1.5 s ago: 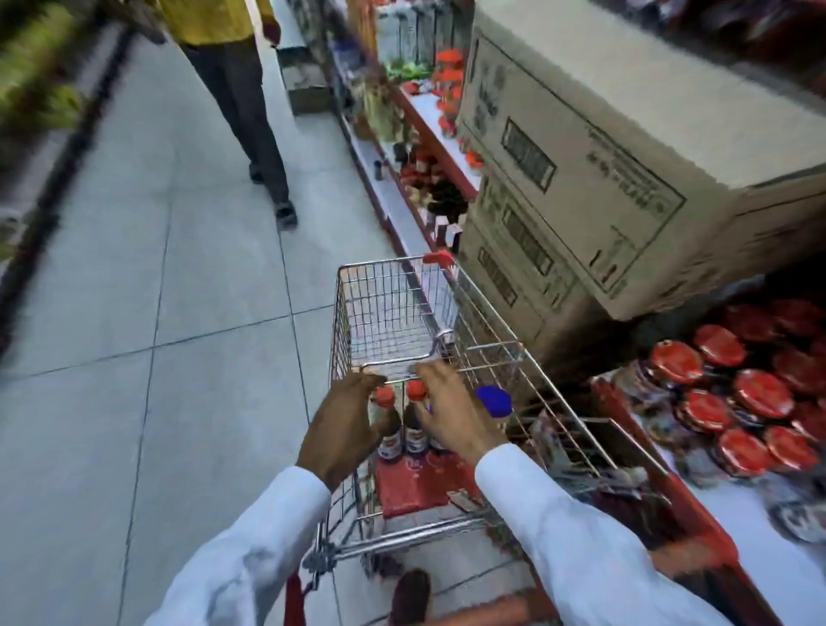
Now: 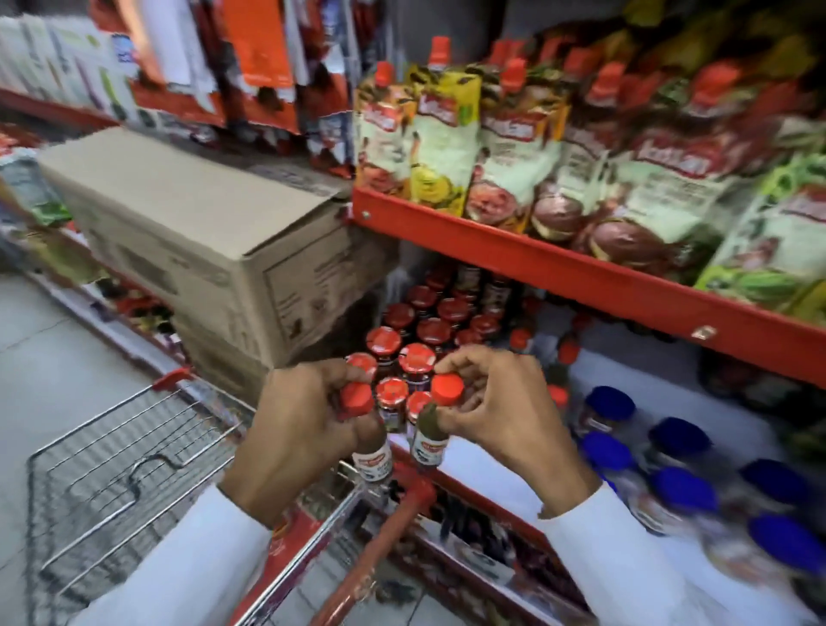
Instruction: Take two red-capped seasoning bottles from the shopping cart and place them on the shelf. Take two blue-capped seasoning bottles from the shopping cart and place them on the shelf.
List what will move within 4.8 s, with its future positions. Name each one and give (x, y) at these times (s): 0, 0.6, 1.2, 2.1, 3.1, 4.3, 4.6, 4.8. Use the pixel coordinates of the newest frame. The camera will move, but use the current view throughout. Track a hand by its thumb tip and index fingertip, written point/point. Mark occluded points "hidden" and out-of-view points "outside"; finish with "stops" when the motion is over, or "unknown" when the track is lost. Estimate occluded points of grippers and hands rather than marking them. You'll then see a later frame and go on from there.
red-capped seasoning bottle: (366, 436) (484, 420) (483, 429) stops
red-capped seasoning bottle: (435, 421) (533, 445) (526, 451) stops
blue-capped seasoning jar: hidden (214, 535) (214, 535) (214, 535) (220, 549) (703, 552) (738, 565) (717, 561)
blue-capped seasoning jar: (258, 501) (258, 501) (258, 501) (258, 501) (263, 505) (776, 583) (811, 604) (783, 603)
left hand: (375, 431)/(377, 387) (492, 410)/(501, 387) (495, 422)/(500, 400) (197, 531)/(186, 503) (229, 556)/(217, 525) (729, 595)/(712, 521) (749, 588)/(756, 536) (712, 574)/(730, 535)
right hand: (442, 417)/(437, 377) (545, 441)/(542, 412) (533, 442)/(533, 418) (273, 492)/(250, 452) (249, 525)/(253, 486) (804, 619)/(797, 553) outside outside/(812, 579)

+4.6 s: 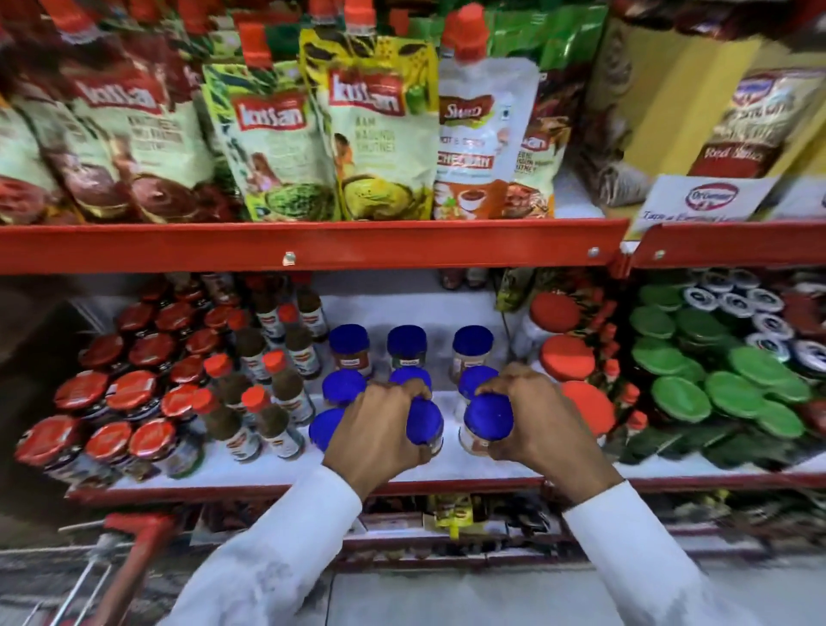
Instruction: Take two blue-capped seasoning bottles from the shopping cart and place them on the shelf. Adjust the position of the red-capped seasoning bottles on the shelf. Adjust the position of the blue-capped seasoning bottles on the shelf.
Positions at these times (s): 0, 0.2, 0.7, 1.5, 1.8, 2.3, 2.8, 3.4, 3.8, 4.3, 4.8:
blue-capped seasoning jar: (423, 428) (428, 430) (420, 434) (397, 436) (397, 436) (397, 436) (397, 436) (397, 436) (397, 436) (408, 437) (409, 436)
left hand: (427, 444)/(428, 400) (422, 443)/(429, 405) (418, 442)/(425, 400) (184, 428)/(177, 398) (202, 413)/(198, 397) (195, 426)/(200, 394) (198, 431)/(201, 399) (194, 424)/(197, 395) (335, 442)/(340, 432) (389, 440)/(398, 421) (388, 438)/(396, 407)
right hand: (485, 448)/(477, 404) (495, 450)/(477, 408) (490, 453)/(474, 409) (257, 420)/(258, 374) (244, 416)/(228, 405) (253, 418)/(251, 406) (251, 424)/(247, 396) (247, 433)/(250, 386) (414, 431)/(405, 406) (425, 442)/(423, 407) (424, 444)/(432, 410)

